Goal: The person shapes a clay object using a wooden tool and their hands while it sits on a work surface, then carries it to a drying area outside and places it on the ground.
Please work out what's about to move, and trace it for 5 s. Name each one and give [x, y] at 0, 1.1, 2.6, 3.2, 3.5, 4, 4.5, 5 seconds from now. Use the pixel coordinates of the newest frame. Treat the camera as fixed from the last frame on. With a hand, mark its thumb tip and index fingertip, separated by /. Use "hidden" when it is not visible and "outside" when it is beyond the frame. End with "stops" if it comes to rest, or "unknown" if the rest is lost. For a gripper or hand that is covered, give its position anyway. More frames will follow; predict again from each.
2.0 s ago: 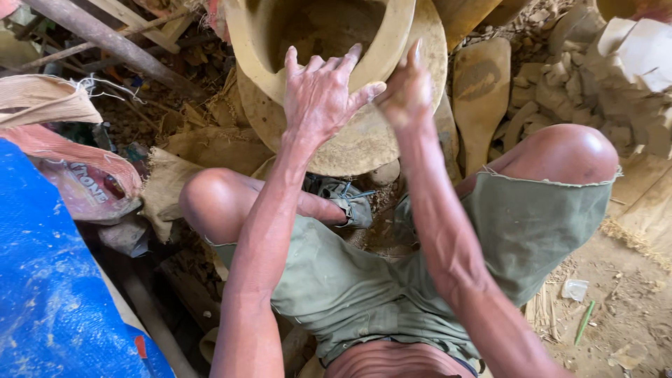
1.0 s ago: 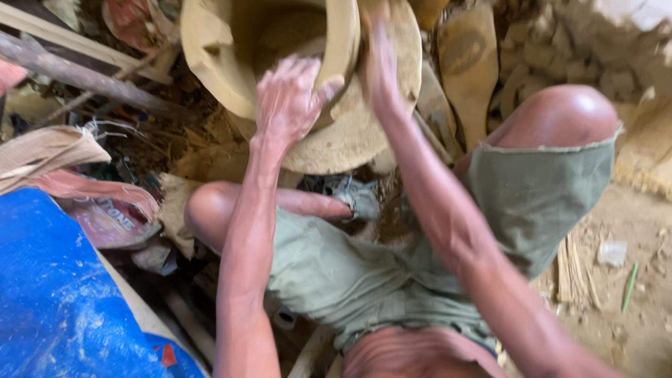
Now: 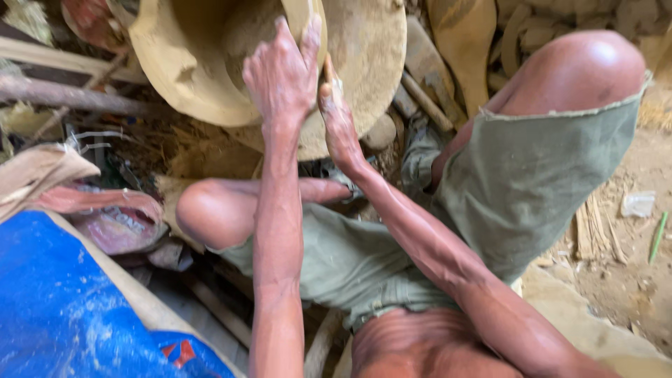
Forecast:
round clay stove with three inner supports: [229, 42] outside [241, 16] [235, 19] [209, 24] [216, 45] [192, 49] [186, 51]
left hand: [317, 23]/[282, 22] [284, 59]/[264, 10] [324, 63]/[283, 26] [325, 62]/[282, 26] [227, 64]/[173, 15] [196, 104]/[191, 82] [193, 105]/[182, 84] [187, 89]/[179, 71]
right hand: [327, 92]/[330, 68] outside [323, 67]/[358, 20] [343, 57]/[362, 7] [360, 12]/outside [245, 112]/[245, 72] [209, 100]/[246, 90] [217, 101]/[239, 78]

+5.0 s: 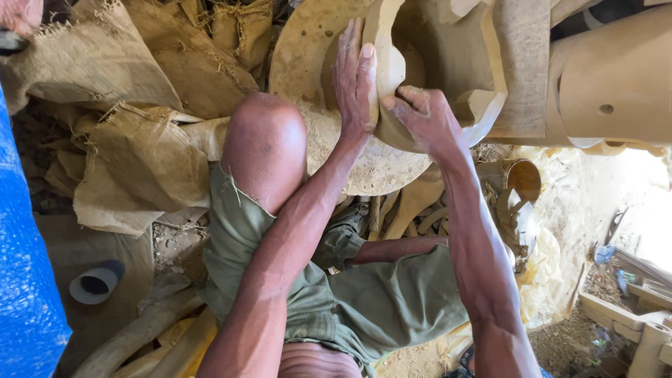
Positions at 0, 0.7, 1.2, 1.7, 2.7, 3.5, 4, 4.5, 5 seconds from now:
round clay stove with three inner supports: [433, 68] [437, 73] [449, 76] [450, 80] [473, 82] [477, 98] [474, 109] [471, 108] [485, 119]
left hand: [364, 55]/[353, 24] [369, 40]/[365, 13] [380, 59]/[368, 19] [392, 51]/[374, 16] [416, 58]/[398, 17] [422, 75]/[400, 28] [424, 99]/[399, 47] [415, 84]/[403, 33] [420, 52]/outside
right hand: [385, 101]/[399, 103] [380, 93]/[390, 103] [393, 113]/[403, 122] [441, 140]/[451, 131] [422, 139]/[432, 144] [433, 162]/[459, 147] [407, 137]/[417, 138] [399, 138]/[411, 146] [420, 169]/[431, 170]

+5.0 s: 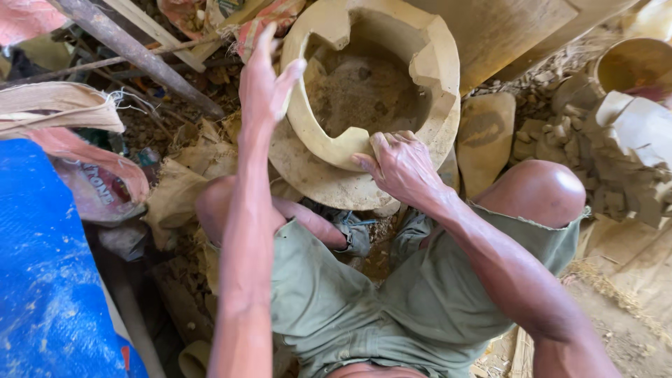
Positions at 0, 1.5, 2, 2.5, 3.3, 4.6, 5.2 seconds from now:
round clay stove with three inner supports: [370, 82] [360, 85] [363, 99] [358, 101] [363, 105] [338, 89] [337, 89]
left hand: [301, 67]/[272, 27] [311, 74]/[295, 46] [308, 72]/[289, 45] [299, 71]/[284, 46] [296, 73]/[284, 51] [290, 73]/[270, 46] [291, 78]/[271, 46]
right hand: [356, 158]/[379, 150] [597, 145]/[625, 134] [612, 162]/[627, 150] [527, 122]/[539, 112] [323, 82]/[316, 66] outside [625, 196]/[650, 194]

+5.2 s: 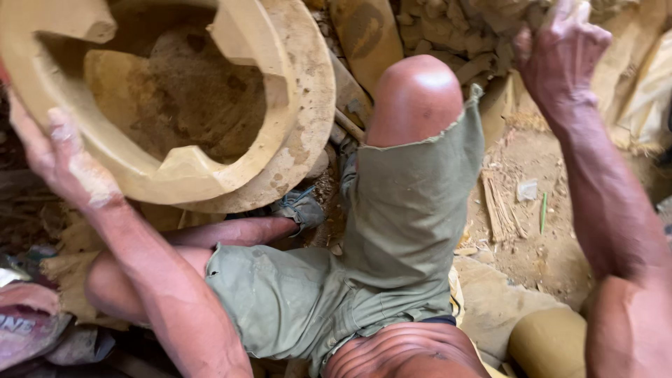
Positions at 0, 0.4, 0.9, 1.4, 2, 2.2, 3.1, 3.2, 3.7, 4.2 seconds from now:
round clay stove with three inner supports: [149, 89] [185, 96] [184, 96] [202, 94] [201, 103] [198, 106] [189, 103] stops
left hand: [63, 119]/[9, 84] [60, 103]/[24, 75] [56, 112]/[21, 83] [57, 114]/[25, 84] [59, 109]/[25, 83] [62, 111]/[27, 86] [59, 113]/[22, 86] [59, 114]/[21, 89] [59, 112]/[18, 81] [58, 118]/[17, 87]

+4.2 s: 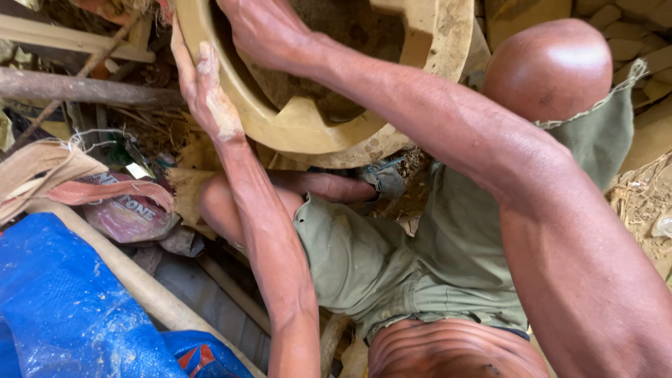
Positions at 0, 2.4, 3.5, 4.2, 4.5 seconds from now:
round clay stove with three inner supports: [307, 55] [309, 50] [328, 55] [319, 57] [322, 58]
left hand: [204, 52]/[177, 17] [209, 46]/[180, 16] [212, 50]/[190, 22] stops
right hand: [249, 17]/outside [582, 132]/[598, 116] [266, 57]/[240, 32] [275, 74]/[264, 62] [268, 66]/[255, 40]

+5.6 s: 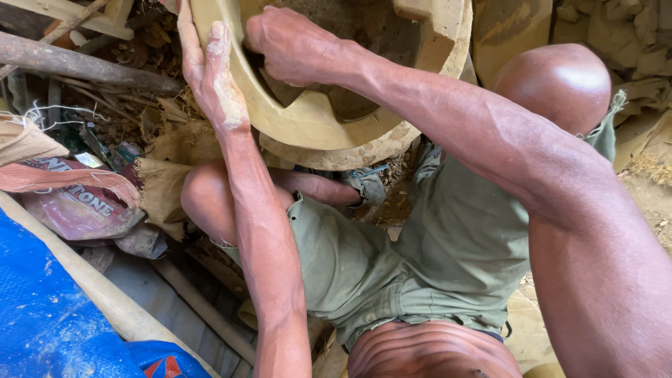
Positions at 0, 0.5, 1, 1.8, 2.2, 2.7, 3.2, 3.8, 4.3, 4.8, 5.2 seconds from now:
round clay stove with three inner supports: [328, 55] [316, 44] [322, 40] [320, 30] [319, 7] [308, 16] [297, 34] [328, 44] [334, 29] [336, 44] [339, 72]
left hand: [215, 28]/outside [208, 27]/outside [208, 27]/outside [200, 29]/outside [203, 35]/outside [218, 18]/outside [217, 19]/outside [220, 43]/[241, 29] [207, 31]/[221, 13] [232, 27]/[242, 46] [227, 97]/[204, 60]
right hand: [279, 51]/[271, 57] [275, 14]/[258, 4] [278, 39]/[258, 35] [255, 79]/[272, 93] outside [241, 19]/[229, 8] [261, 137]/[284, 115] [265, 133]/[293, 110] [259, 118]/[322, 107] [296, 145]/[340, 132] [302, 149]/[341, 131]

